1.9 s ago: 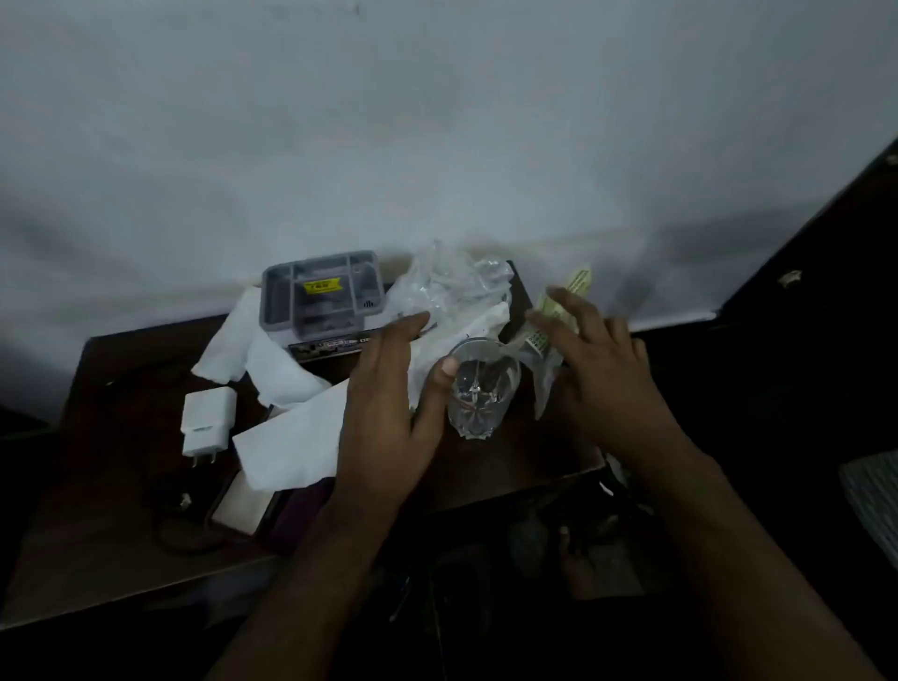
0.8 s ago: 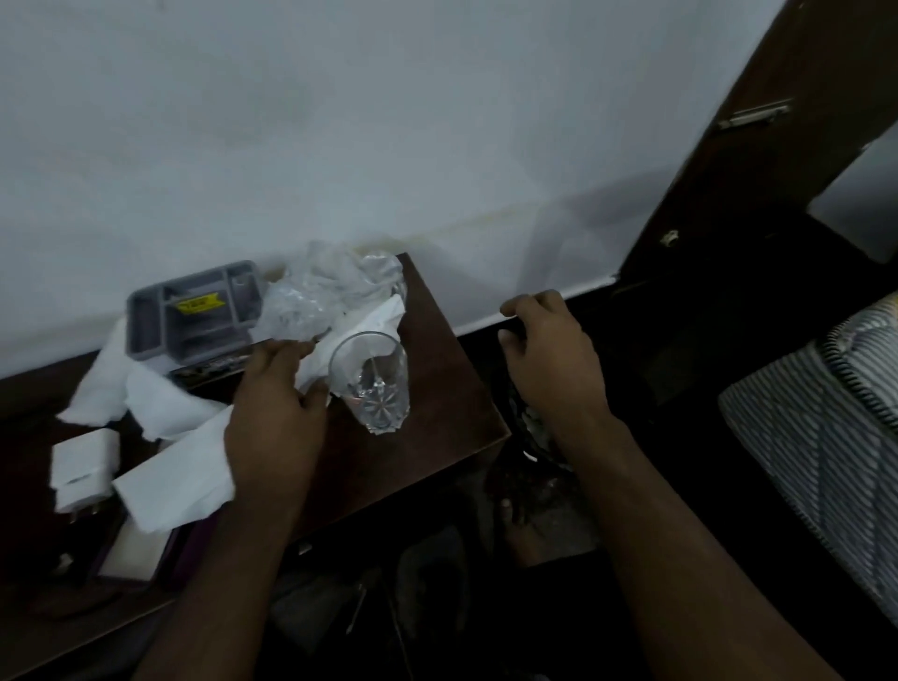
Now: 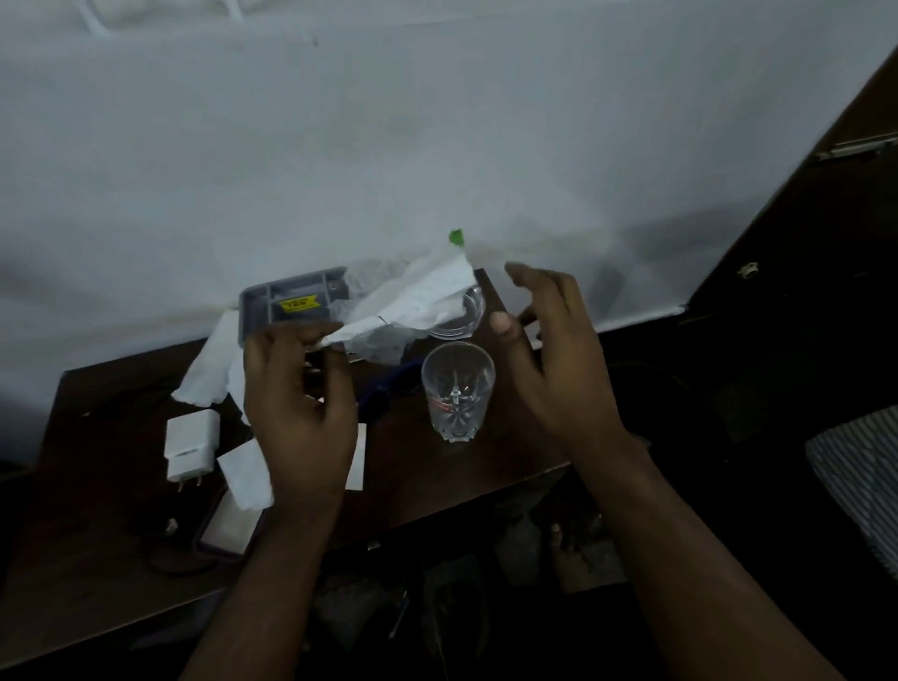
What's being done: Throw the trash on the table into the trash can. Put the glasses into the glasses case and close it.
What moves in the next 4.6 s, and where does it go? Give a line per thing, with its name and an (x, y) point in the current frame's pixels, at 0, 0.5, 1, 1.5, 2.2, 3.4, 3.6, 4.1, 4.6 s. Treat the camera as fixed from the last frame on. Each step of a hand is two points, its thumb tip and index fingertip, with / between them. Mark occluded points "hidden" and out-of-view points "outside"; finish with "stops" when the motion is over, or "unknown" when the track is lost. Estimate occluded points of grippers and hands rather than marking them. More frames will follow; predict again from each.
crumpled white and green paper: (414, 295) (644, 295) (660, 438) (660, 438) hidden hidden hidden hidden hidden
clear plastic bag: (376, 285) (376, 285) (376, 285) (376, 285) (424, 329) (635, 447) stops
left hand: (322, 350)/(331, 332) (456, 334)/(457, 291) (641, 381)/(643, 346) (478, 321)/(471, 277) (391, 297)/(386, 281) (663, 422)/(653, 375) (655, 417)/(646, 368) (529, 479)/(519, 422) (377, 461)/(364, 418)
right hand: (497, 310)/(510, 262) (616, 298)/(625, 292) (644, 394)/(688, 365) (522, 311)/(517, 302) (462, 315)/(459, 281) (675, 450)/(698, 396) (651, 411)/(669, 387) (554, 402)/(551, 374) (427, 392)/(470, 330)

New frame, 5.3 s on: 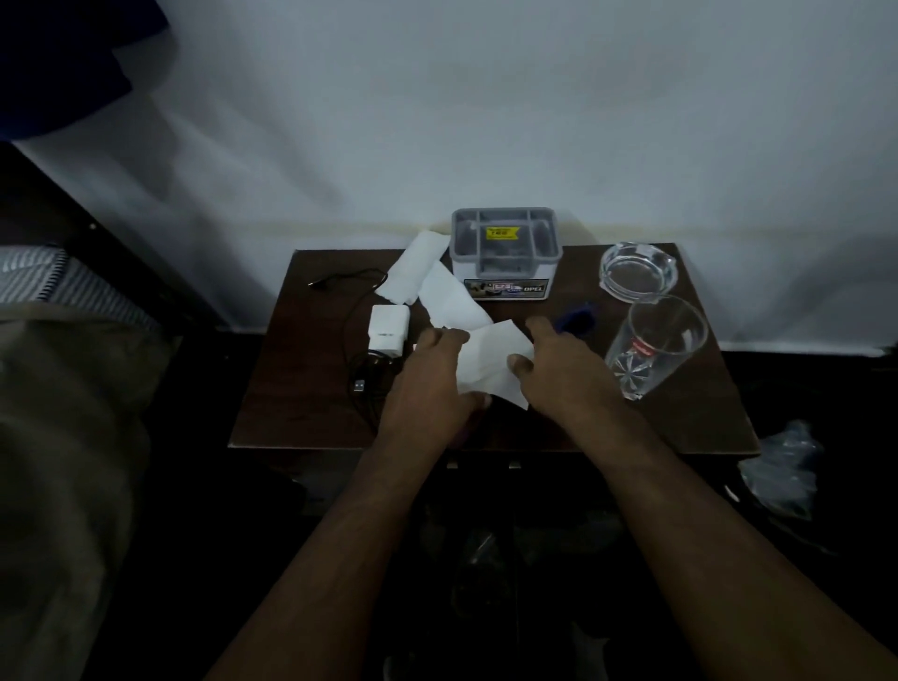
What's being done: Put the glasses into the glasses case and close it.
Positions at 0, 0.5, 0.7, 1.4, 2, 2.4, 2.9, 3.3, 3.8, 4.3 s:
purple glasses case: (437, 409) (437, 409) (437, 409) (437, 409) (461, 403) (477, 382) (415, 301) (421, 296) (409, 297) (449, 298)
blue glasses: (572, 323) (572, 323) (572, 323) (572, 323) (572, 323) (572, 323) (572, 323) (569, 321) (510, 328) (463, 286)
white tissue: (491, 358) (471, 346) (475, 324) (409, 307) (381, 307) stops
white tissue: (511, 389) (487, 379) (485, 366) hidden hidden hidden hidden hidden hidden hidden
left hand: (489, 403)/(466, 335) (496, 396)/(466, 343) (504, 402)/(477, 337) (412, 336)/(398, 310) (452, 364)/(450, 336) (438, 284)/(438, 306) (381, 294)/(384, 278) (383, 280)/(398, 278) (374, 273)/(393, 283) (424, 298)/(455, 287)
right hand: (512, 356)/(531, 329) (504, 357)/(528, 325) (494, 342)/(507, 311) (482, 325)/(487, 324) (486, 374)/(499, 365) (495, 333)/(477, 342) (497, 307)/(504, 283) (506, 341)/(534, 325) (524, 337)/(532, 329) (469, 303)/(469, 282)

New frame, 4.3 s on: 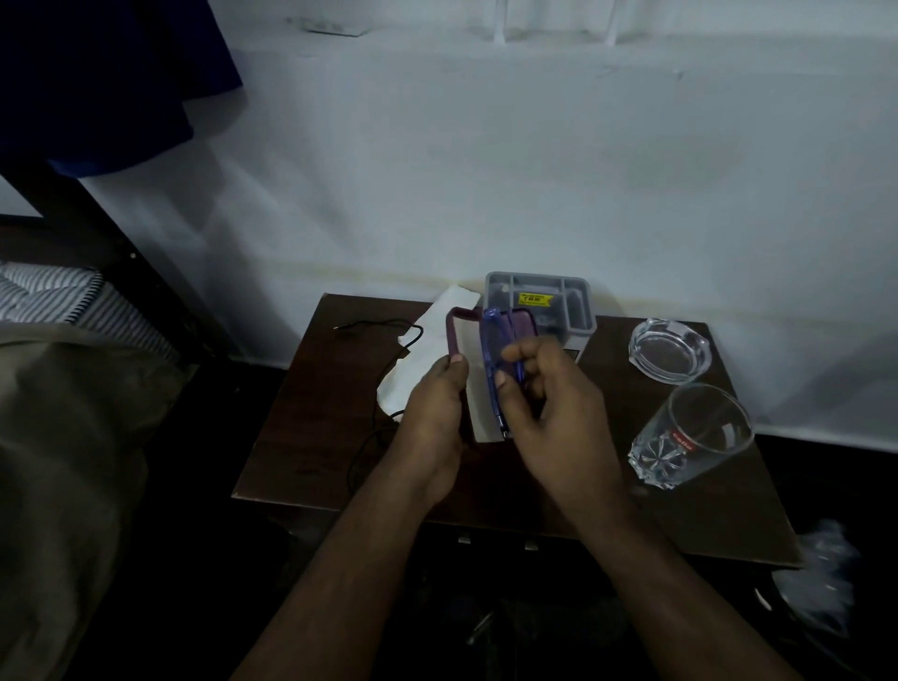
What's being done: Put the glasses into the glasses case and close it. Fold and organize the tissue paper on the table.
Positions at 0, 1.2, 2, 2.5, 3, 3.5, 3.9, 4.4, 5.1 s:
purple glasses case: (484, 368) (487, 363) (485, 363) (503, 445) (530, 445) (525, 452) stops
blue glasses: (501, 358) (462, 368) hidden hidden hidden hidden hidden hidden hidden
white tissue: (411, 376) (411, 376) (411, 376) (411, 376) (411, 376) (411, 376) (433, 379) (408, 370) (410, 337)
left hand: (455, 361)/(488, 353) (436, 348)/(469, 352) (495, 363)/(500, 363) (534, 379)/(533, 416) (512, 429)/(506, 426) (508, 426)/(483, 396) (426, 391)/(412, 367) (410, 396)/(390, 366) (399, 320)/(400, 326)
right hand: (505, 376)/(507, 354) (551, 349)/(514, 369) (475, 419)/(487, 363) (526, 384)/(517, 367) (523, 487)/(539, 420) (518, 477)/(545, 418) (460, 387)/(454, 377) (430, 386)/(441, 365) (458, 321)/(453, 316)

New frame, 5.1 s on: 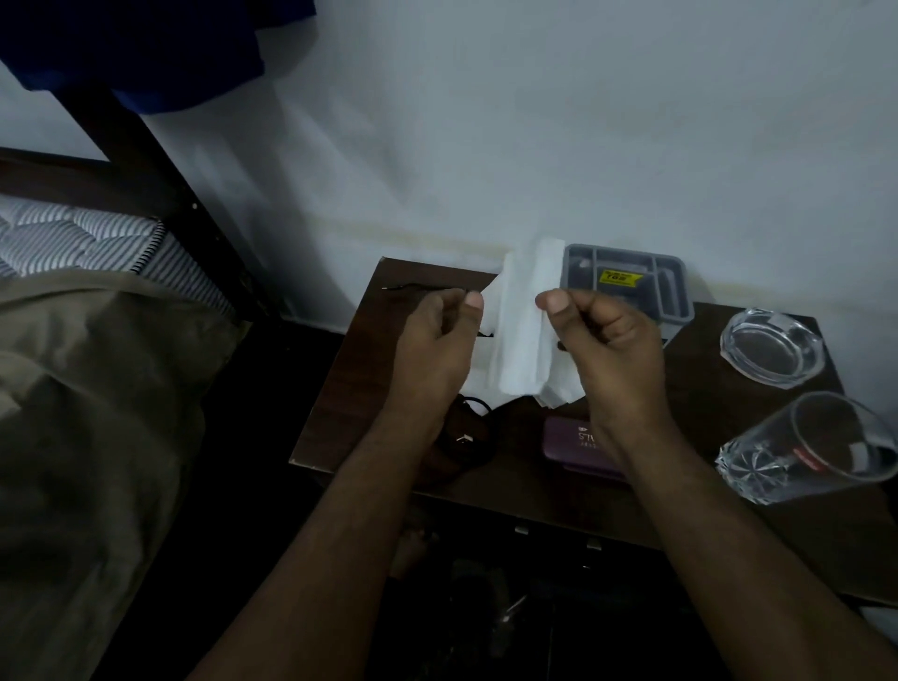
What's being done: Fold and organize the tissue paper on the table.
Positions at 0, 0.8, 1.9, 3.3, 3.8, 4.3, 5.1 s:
white tissue: (525, 320) (431, 330) (431, 346) (461, 345) hidden hidden hidden
white tissue: (483, 382) (497, 370) (467, 329) (525, 322) (492, 349) (474, 346) (466, 360)
white tissue: (561, 382) (561, 382) (561, 382) (561, 382) (549, 371) (538, 361) (541, 324)
left hand: (476, 294)/(472, 300) (427, 292)/(429, 296) (439, 306)/(451, 305) (453, 308)/(462, 318) (434, 285)/(476, 309) (458, 304)/(459, 306) (459, 318)/(455, 323)
right hand: (549, 299)/(542, 294) (507, 381)/(509, 371) (485, 354)/(484, 307) (545, 310)/(541, 270) (498, 340)/(500, 296) (533, 330)/(524, 313) (559, 323)/(553, 308)

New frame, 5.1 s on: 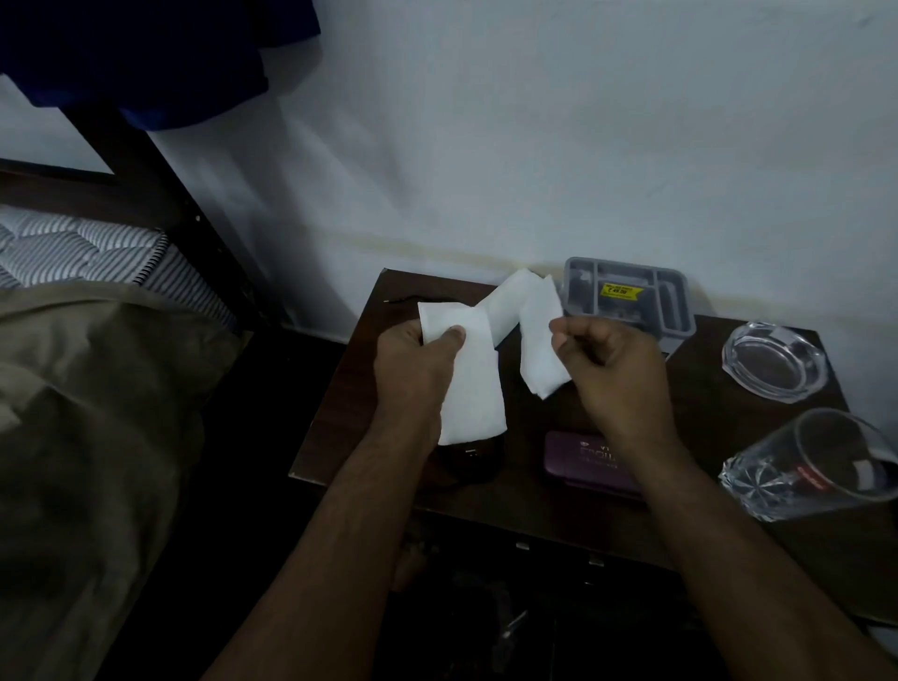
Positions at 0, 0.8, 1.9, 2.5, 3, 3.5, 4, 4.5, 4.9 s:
white tissue: (543, 338) (478, 363) (476, 383) (500, 377) (493, 396) (495, 391) (560, 345) (551, 344) (561, 335)
white tissue: (505, 302) (505, 302) (505, 302) (505, 302) (505, 302) (505, 302) (505, 302) (523, 286) (529, 256)
left hand: (460, 331)/(456, 336) (412, 299)/(456, 321) (474, 337)/(464, 343) (438, 316)/(465, 337) (433, 301)/(482, 330) (491, 331)/(500, 335) (485, 306)/(482, 303) (498, 313)/(484, 297) (521, 270)/(503, 272)
right hand: (561, 337)/(554, 322) (495, 376)/(487, 352) (484, 401)/(472, 366) (507, 355)/(498, 329) (490, 372)/(483, 340) (493, 351)/(519, 316) (567, 329)/(567, 323) (562, 321)/(560, 316) (572, 314)/(572, 308)

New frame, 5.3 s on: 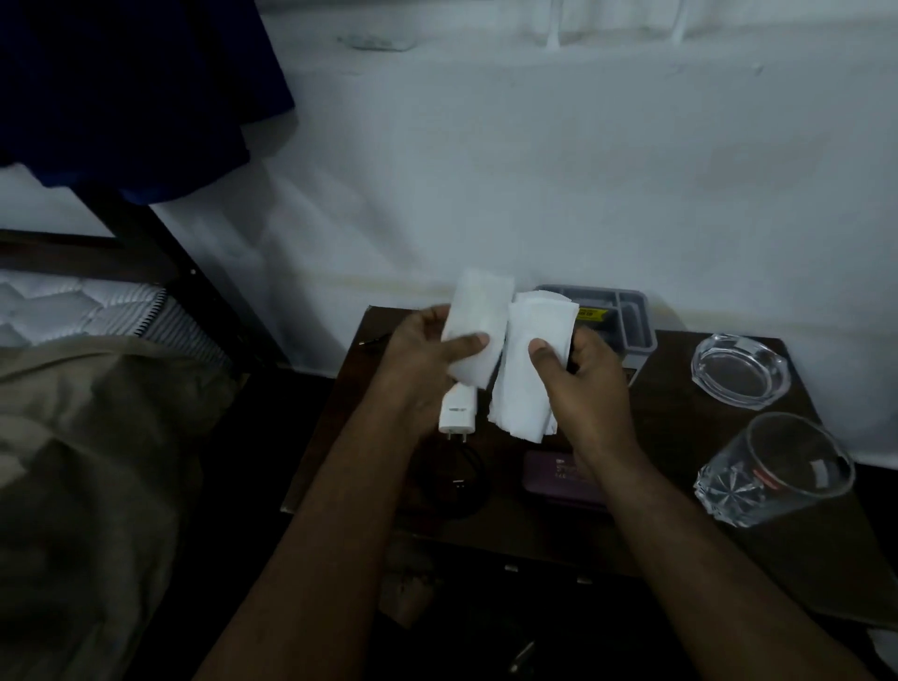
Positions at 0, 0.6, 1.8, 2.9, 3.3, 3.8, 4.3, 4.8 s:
white tissue: (530, 365) (534, 398) hidden hidden hidden hidden hidden hidden
white tissue: (477, 326) (494, 343) (533, 359) (525, 362) (510, 347) (519, 342) (516, 387) (524, 413)
left hand: (488, 341)/(467, 314) (494, 366)/(482, 304) (528, 362)/(516, 338) (507, 330)/(494, 337) (494, 333)/(479, 316) (492, 349)/(493, 328) (497, 385)/(484, 376) (458, 381)/(444, 363)
right hand: (538, 340)/(540, 336) (547, 361)/(537, 356) (548, 343)/(526, 332) (537, 334)/(528, 337) (500, 359)/(511, 332) (511, 359)/(529, 331) (523, 371)/(540, 358) (535, 390)/(556, 369)

